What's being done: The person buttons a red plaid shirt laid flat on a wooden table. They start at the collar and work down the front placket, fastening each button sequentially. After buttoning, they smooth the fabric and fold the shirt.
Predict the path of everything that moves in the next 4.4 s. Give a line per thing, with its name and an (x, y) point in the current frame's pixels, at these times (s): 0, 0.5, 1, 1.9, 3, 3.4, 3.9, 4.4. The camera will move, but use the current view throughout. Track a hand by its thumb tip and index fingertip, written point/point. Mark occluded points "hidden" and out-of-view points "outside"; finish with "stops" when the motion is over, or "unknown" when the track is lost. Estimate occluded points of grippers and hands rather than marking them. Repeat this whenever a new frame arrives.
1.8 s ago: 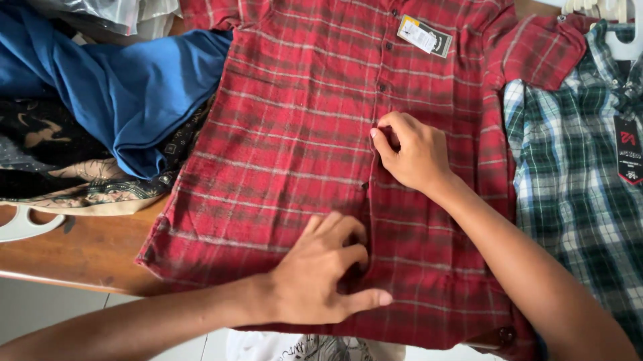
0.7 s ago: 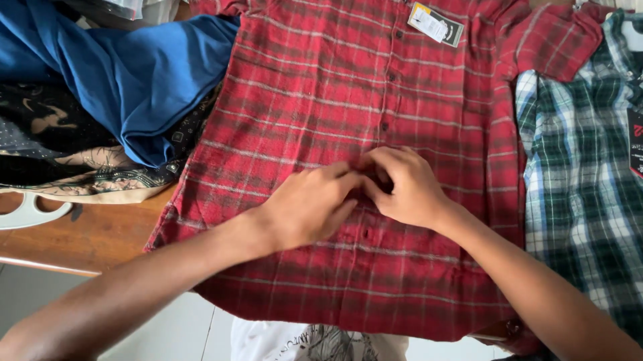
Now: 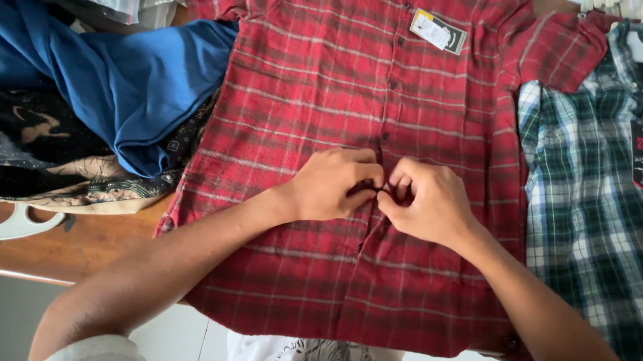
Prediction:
left hand: (373, 194)/(372, 186) (370, 193)/(363, 184) (369, 188)/(362, 184) (371, 178)/(366, 178) stops
right hand: (380, 197)/(395, 184) (373, 192)/(381, 189) (375, 182)/(380, 183) (371, 181)/(378, 175) (375, 185)/(384, 179) (376, 185)/(385, 178) (379, 182)/(387, 175) (383, 181)/(389, 175)

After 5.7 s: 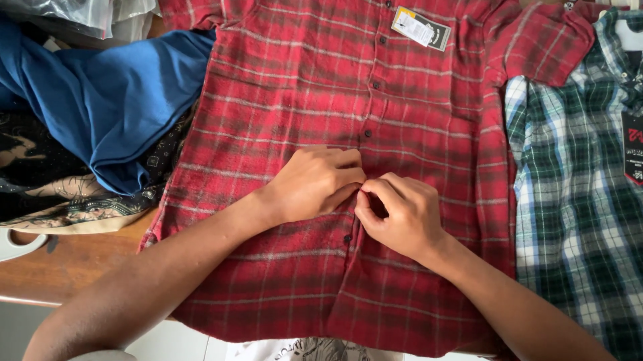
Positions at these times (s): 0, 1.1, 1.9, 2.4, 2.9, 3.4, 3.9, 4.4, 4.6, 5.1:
left hand: (356, 185)/(353, 186) (341, 203)/(358, 212) (343, 321)/(371, 297) (334, 248)/(330, 253) (350, 258)/(343, 251) (351, 260)/(346, 255) (349, 256)/(341, 257) (343, 255)/(344, 260) (345, 252)/(345, 258) (349, 253)/(352, 259)
right hand: (365, 193)/(366, 192) (369, 190)/(364, 187) (371, 230)/(350, 224) (349, 241)/(350, 215) (362, 257)/(366, 258) (366, 250)/(367, 252) (361, 251)/(372, 253) (358, 253)/(363, 251) (360, 252)/(362, 249) (360, 256)/(364, 239)

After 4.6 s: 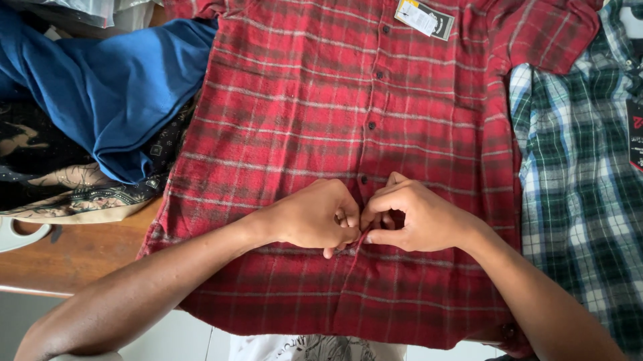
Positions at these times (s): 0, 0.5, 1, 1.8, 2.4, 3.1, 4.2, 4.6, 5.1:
left hand: (351, 236)/(351, 243) (355, 238)/(357, 244) (363, 252)/(360, 250) (360, 248)/(359, 243) (363, 243)/(354, 241) (363, 240)/(355, 238) (353, 233)/(332, 222) (361, 205)/(371, 144) (364, 310)/(395, 240)
right hand: (365, 236)/(368, 234) (366, 241)/(370, 224) (364, 244)/(370, 225) (364, 248)/(370, 226) (363, 248)/(370, 224) (366, 246)/(370, 223) (359, 235)/(361, 202) (366, 191)/(367, 136) (373, 195)/(386, 121)

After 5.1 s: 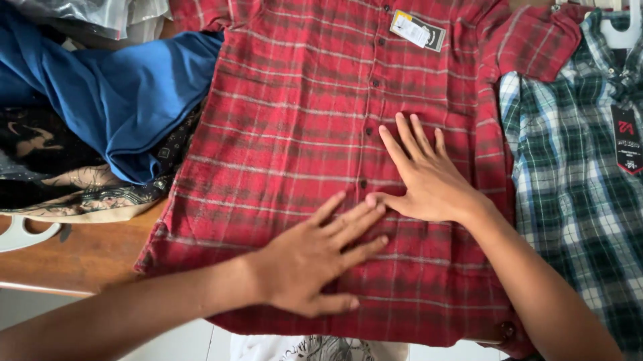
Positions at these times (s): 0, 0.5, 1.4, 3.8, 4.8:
red plaid shirt on a white hanger: (352, 131) (352, 131) (356, 140) hidden outside
left hand: (363, 306)/(392, 238) (373, 303)/(404, 242) (368, 182)/(358, 126) (557, 163)/(550, 164) (548, 88)/(494, 46)
right hand: (371, 197)/(382, 127) (368, 132)/(386, 96) outside unknown

